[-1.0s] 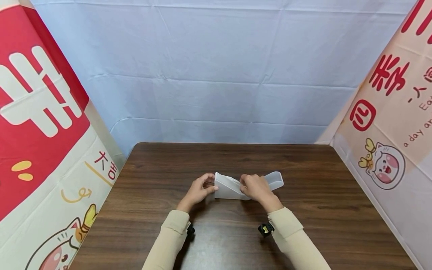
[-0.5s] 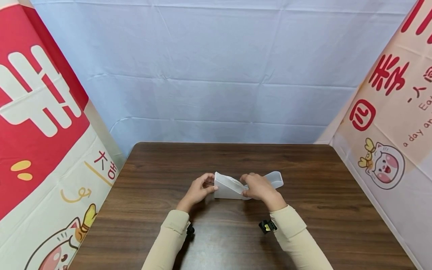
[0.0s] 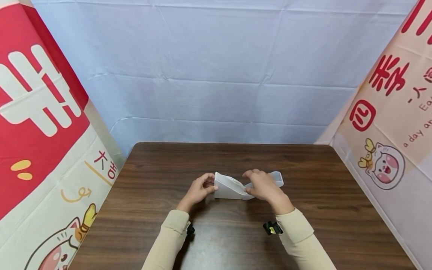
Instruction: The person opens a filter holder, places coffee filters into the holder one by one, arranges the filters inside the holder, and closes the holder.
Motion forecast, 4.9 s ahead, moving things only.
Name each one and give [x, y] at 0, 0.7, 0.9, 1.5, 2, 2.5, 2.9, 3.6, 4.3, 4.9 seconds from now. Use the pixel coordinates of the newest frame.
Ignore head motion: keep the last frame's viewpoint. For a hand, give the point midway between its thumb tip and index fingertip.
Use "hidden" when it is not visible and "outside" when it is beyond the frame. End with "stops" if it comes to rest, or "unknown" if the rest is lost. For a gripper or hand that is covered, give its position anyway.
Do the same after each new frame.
right hand: [249, 183] [257, 177] [260, 175] [270, 172] [273, 174] [276, 178] [276, 179] [276, 182] [270, 178] [266, 178]

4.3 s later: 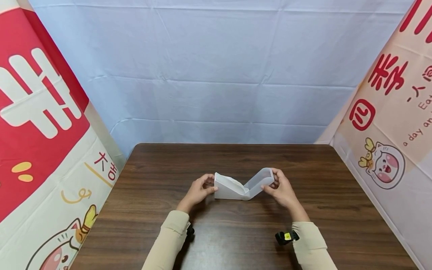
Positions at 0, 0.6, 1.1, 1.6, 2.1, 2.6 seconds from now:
translucent plastic filter holder with hinged lid: [238, 191] [237, 190] [236, 189] [231, 187] [229, 187] [228, 186]
right hand: [269, 178] [266, 178] [257, 177] [245, 178] [236, 181] [232, 182]

